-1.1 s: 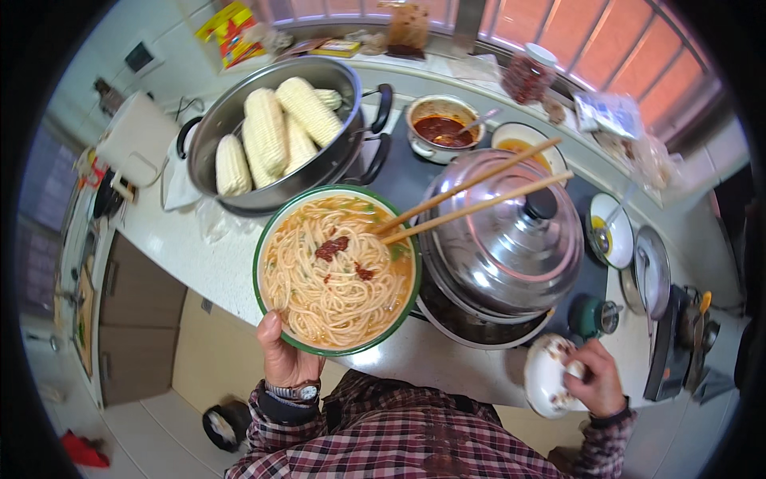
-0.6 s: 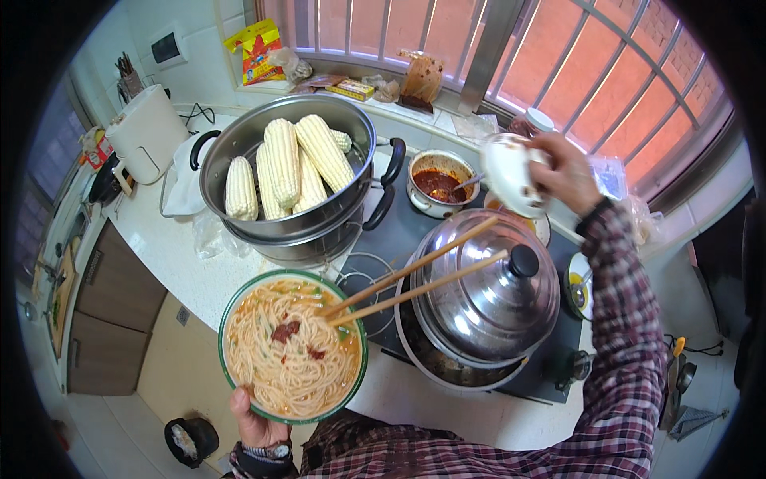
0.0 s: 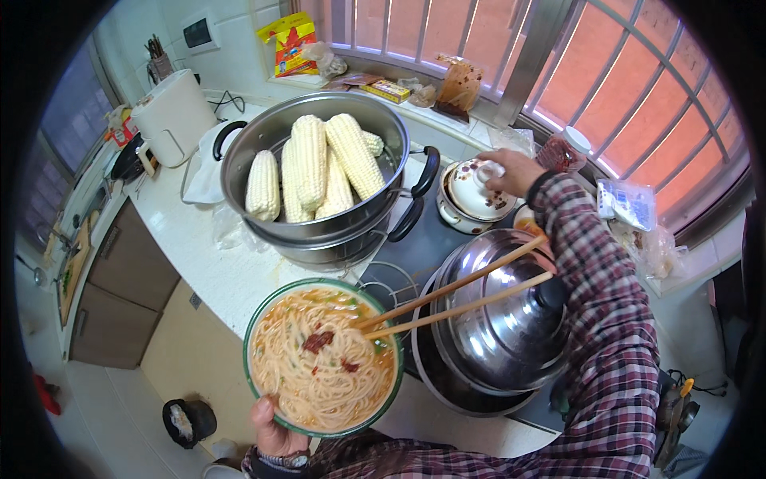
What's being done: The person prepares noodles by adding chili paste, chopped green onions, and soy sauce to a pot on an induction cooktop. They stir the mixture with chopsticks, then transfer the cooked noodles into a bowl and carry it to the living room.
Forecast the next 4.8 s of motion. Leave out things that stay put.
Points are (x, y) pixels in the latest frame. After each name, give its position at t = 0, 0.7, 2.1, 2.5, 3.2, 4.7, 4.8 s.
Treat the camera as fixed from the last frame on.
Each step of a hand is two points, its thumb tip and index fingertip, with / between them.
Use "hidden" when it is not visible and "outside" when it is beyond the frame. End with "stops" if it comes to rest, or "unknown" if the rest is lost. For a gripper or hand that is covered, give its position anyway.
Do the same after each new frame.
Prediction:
green-rimmed bowl of noodles: (323, 357) (413, 395) outside outside hidden hidden hidden
pair of wooden chopsticks: (455, 295) (530, 470) hidden hidden hidden hidden hidden
white floral ceramic lid: (481, 189) (460, 236) hidden hidden hidden hidden hidden
left hand: (263, 399)/(280, 355) (350, 405)/(400, 370) outside outside unknown
right hand: (491, 182)/(484, 160) outside/(547, 470) unknown

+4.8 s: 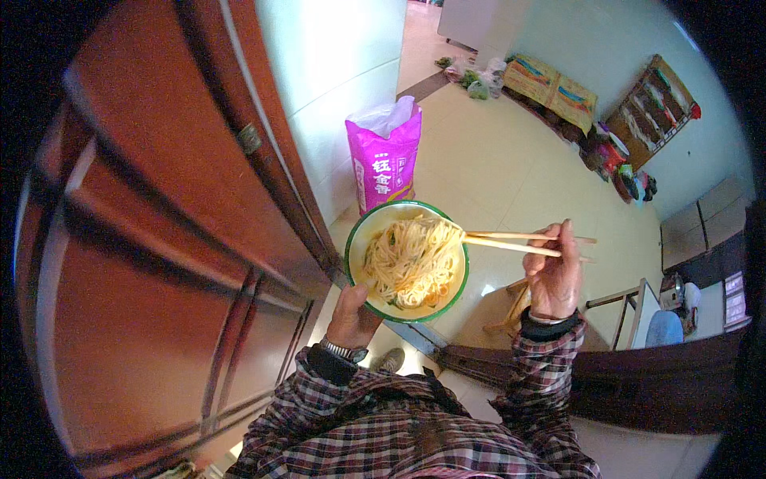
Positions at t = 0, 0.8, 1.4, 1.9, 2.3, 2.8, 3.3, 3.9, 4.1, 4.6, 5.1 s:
green-rimmed bowl of noodles: (407, 261) (488, 119) (493, 78) (479, 45) (460, 28) (439, 19) (429, 8) (417, 1) outside outside outside
pair of wooden chopsticks: (529, 243) (547, 142) (543, 67) (517, 25) (488, 29) (465, 10) outside (434, 0) outside outside outside
left hand: (359, 284)/(380, 262) (463, 111)/(471, 123) (474, 74)/(482, 82) (467, 42)/(469, 48) (452, 25)/(453, 31) (430, 16)/(431, 22) (423, 6)/(425, 11) outside/(410, 4) outside/(406, 2) outside outside
right hand: (572, 225)/(551, 232) (562, 133)/(553, 134) (556, 61)/(549, 63) (526, 21)/(521, 25) (493, 24)/(489, 26) (470, 6)/(467, 7) outside outside outside outside outside

